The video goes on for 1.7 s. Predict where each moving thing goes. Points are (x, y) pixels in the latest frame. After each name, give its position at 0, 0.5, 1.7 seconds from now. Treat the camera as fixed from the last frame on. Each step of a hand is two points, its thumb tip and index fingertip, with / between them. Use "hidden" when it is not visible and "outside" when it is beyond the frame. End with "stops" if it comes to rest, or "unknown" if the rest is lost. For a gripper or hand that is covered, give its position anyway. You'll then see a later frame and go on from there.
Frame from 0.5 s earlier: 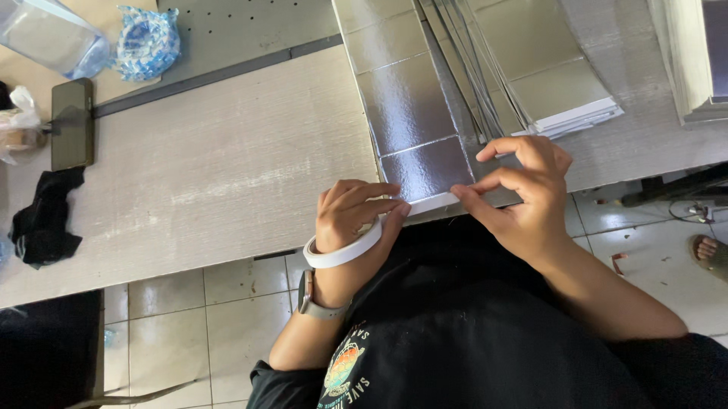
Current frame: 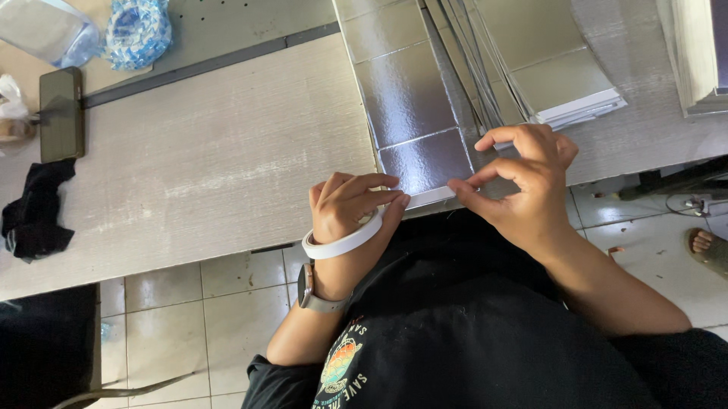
left hand: (404, 197)/(403, 202) (405, 196)/(404, 204) (392, 215)/(403, 202)
right hand: (448, 182)/(475, 191) (449, 184)/(474, 191) (406, 193)/(372, 147)

